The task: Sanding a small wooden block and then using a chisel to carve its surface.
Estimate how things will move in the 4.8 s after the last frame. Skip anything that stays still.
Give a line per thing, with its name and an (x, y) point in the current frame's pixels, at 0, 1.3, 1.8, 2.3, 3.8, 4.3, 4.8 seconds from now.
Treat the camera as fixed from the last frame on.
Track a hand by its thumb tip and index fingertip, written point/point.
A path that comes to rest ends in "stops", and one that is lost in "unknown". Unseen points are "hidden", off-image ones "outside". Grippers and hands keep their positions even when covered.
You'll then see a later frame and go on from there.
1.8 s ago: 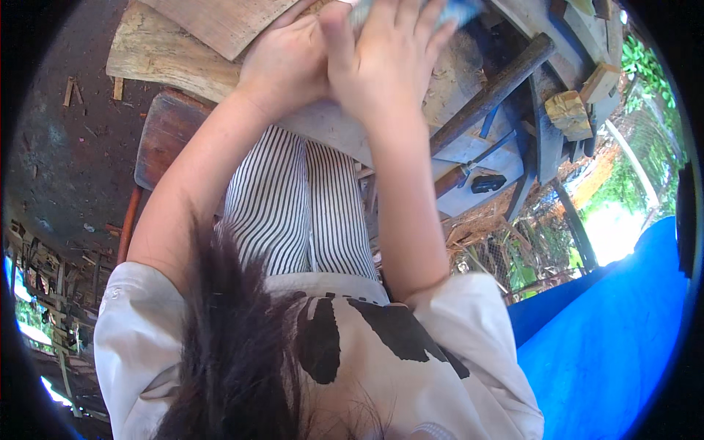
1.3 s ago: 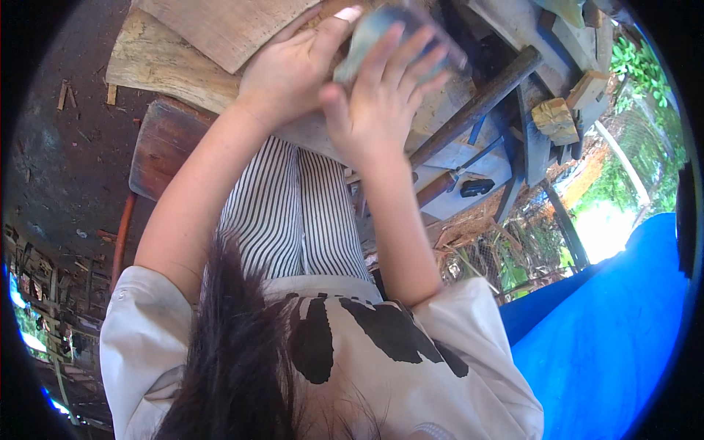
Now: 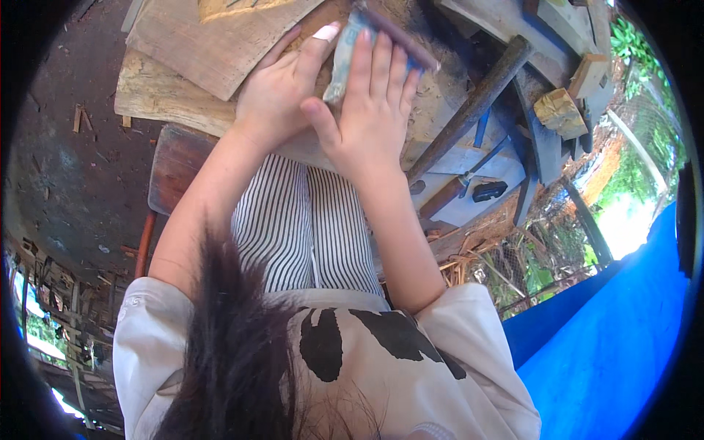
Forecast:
small wooden block: hidden (368, 76) (369, 78) (371, 79) (374, 70) (372, 66) (370, 62)
curled sandpaper sheet: (380, 53) (368, 104) (376, 36) (376, 130) (373, 97) (377, 77) (374, 83)
left hand: (331, 97)/(333, 27) (340, 96)/(336, 23) (332, 87)/(325, 28) (338, 108)/(338, 25) (343, 96)/(330, 9) (342, 103)/(332, 15) (338, 81)/(329, 13)
right hand: (295, 114)/(368, 44) (299, 154)/(355, 86) (295, 88)/(350, 23) (378, 136)/(377, 122) (330, 131)/(343, 92) (340, 110)/(357, 66) (328, 122)/(344, 84)

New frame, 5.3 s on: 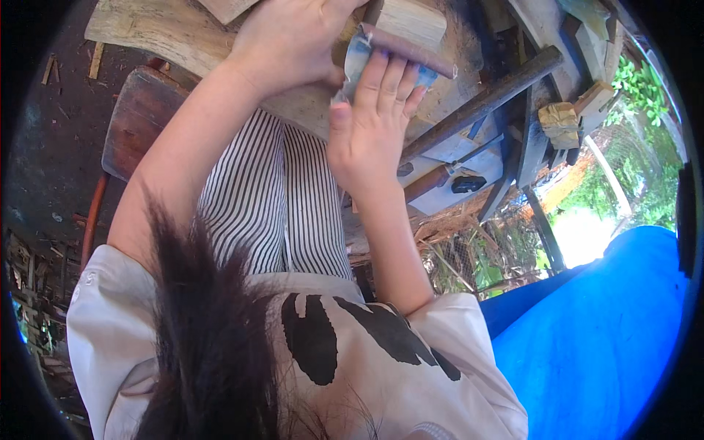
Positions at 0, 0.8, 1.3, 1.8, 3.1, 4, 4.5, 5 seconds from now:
small wooden block: (407, 31) (382, 50) (373, 51) (354, 53) (372, 58) (374, 59) (371, 53) (382, 61)
curled sandpaper sheet: (394, 64) (400, 89) (412, 48) (395, 51) (416, 41) (409, 69) (411, 61) (411, 114)
left hand: (351, 65)/outside (338, 74)/outside (330, 64)/outside (334, 70)/outside (342, 38)/outside (347, 69)/outside (334, 74)/outside (329, 82)/outside
right hand: (321, 106)/(377, 53) (358, 125)/(402, 50) (391, 73)/(449, 7) (367, 89)/(416, 25) (409, 79)/(444, 23) (328, 86)/(418, 54) (333, 81)/(417, 52) (392, 134)/(406, 105)

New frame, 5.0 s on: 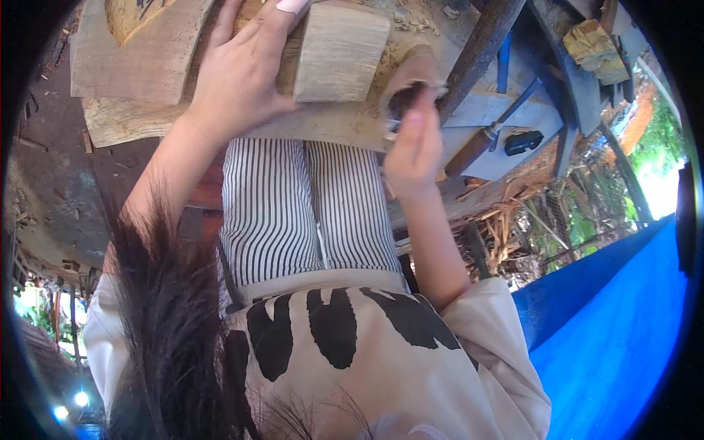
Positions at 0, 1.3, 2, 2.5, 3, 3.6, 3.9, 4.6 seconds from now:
small wooden block: (341, 53) (306, 117) (300, 114) (314, 84) (341, 164) (337, 172) (363, 171) (383, 147)
curled sandpaper sheet: (411, 90) (360, 145) (372, 146) (424, 136) (451, 158) (408, 322) (389, 332) (373, 322)
left hand: (308, 91)/outside (327, 173)/(255, 68) (315, 136)/(275, 86) (296, 72)/(275, 30) (328, 219)/(227, 89) (325, 224)/(220, 124) (345, 228)/(228, 116) (356, 221)/(234, 71)
right hand: (394, 119)/(406, 81) (338, 205)/(340, 147) (364, 184)/(364, 153) (389, 177)/(408, 147) (434, 194)/(437, 168) (414, 364)/(386, 341) (424, 382)/(405, 378) (398, 355)/(374, 348)

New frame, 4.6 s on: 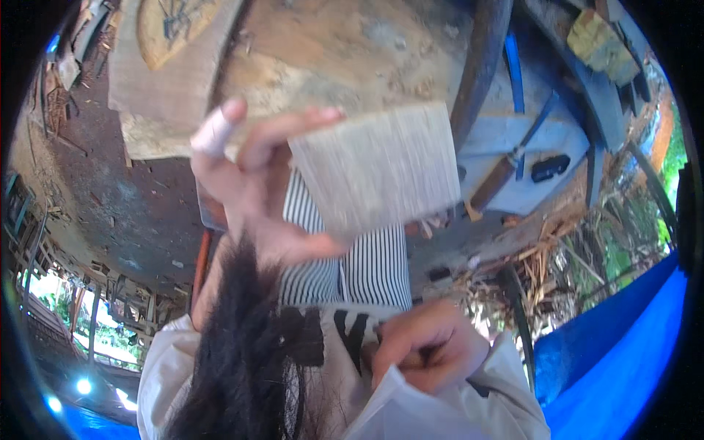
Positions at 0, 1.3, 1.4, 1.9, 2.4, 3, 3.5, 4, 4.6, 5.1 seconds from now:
small wooden block: (376, 169) (343, 136) (347, 120) (352, 91) (323, 97) (334, 91) (336, 98) (339, 104) (340, 79) hidden
curled sandpaper sheet: (372, 354) (395, 388) (402, 386) (489, 137) (351, 71) (370, 67) (372, 100) (369, 87) (364, 69) (357, 55)
left hand: (358, 249)/(226, 100) (334, 186)/(269, 98) (329, 168)/(258, 81) (343, 127)/(290, 55) (342, 120)/(290, 53) (334, 119)/(316, 62) (334, 116)/(316, 64) (332, 111)/(325, 61) (346, 87)/(319, 36) (323, 67)/(313, 28)
right hand: (396, 391)/(370, 381) outside outside (523, 191)/(578, 184) (337, 133)/(348, 81) (282, 158)/(345, 44) (301, 185)/(347, 80) (306, 80)/outside (318, 142)/(338, 70) (284, 146)/(316, 62)

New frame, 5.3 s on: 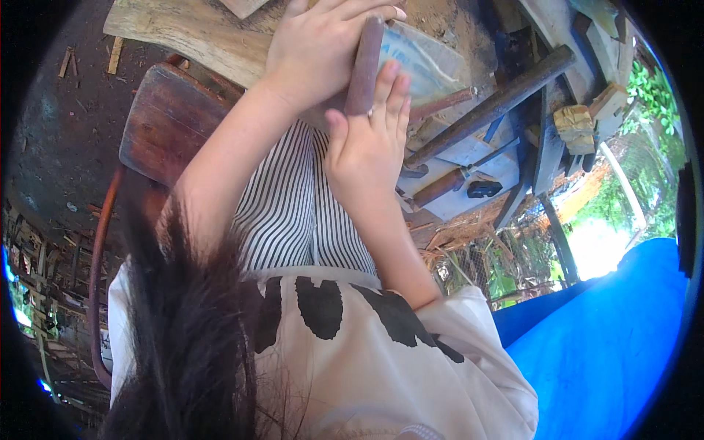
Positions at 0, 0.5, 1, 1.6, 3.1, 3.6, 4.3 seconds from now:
small wooden block: hidden hidden (377, 53) (402, 54) (383, 47) (384, 43) (371, 39)
curled sandpaper sheet: (407, 68) (427, 60) (427, 80) (464, 52) (446, 76) (449, 60) (441, 57)
left hand: (370, 41)/(388, 6) (376, 40)/(388, 6) (376, 61)/(385, 6) (381, 71)/(399, 15) (379, 70)/(383, 5) (377, 53)/(391, 7) (367, 41)/(367, 12)
right hand: (323, 111)/(365, 65) (347, 87)/(372, 62) (356, 111)/(385, 80) (412, 73)/(424, 68) (388, 79)/(412, 65) (376, 66)/(387, 65) (385, 47)/(373, 69)

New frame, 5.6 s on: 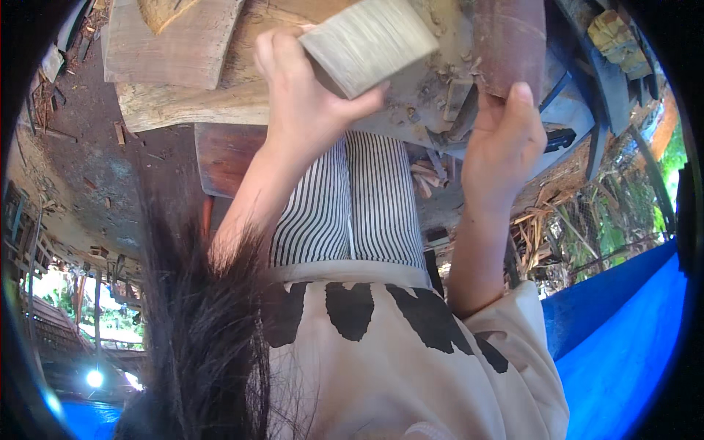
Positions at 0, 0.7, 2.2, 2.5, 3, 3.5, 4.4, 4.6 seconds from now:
small wooden block: (368, 42) (341, 76) (343, 59) (356, 61) (376, 61) (330, 53) (344, 44) (344, 44)
curled sandpaper sheet: (510, 46) (415, 83) (377, 17) (394, 27) (475, 55) (592, 184) (558, 157) (558, 157)
wooden-handled chisel: (552, 93) (552, 93) (552, 93) (552, 93) (552, 93) (552, 93) (559, 154) (546, 191)
left hand: (369, 79)/(310, 32) (379, 103)/(328, 73) (412, 86)/(318, 54) (404, 113)/(314, 58) (395, 117)/(314, 51) (327, 103)/(267, 57) (362, 109)/(386, 96) (357, 94)/(386, 70)
right hand: (507, 73)/(474, 110) (393, 108)/(393, 99) (433, 51)/(432, 87) (428, 52)/(425, 80) (480, 61)/(458, 97) (592, 211)/(584, 193) (497, 126)/(512, 124) (499, 153)/(516, 149)

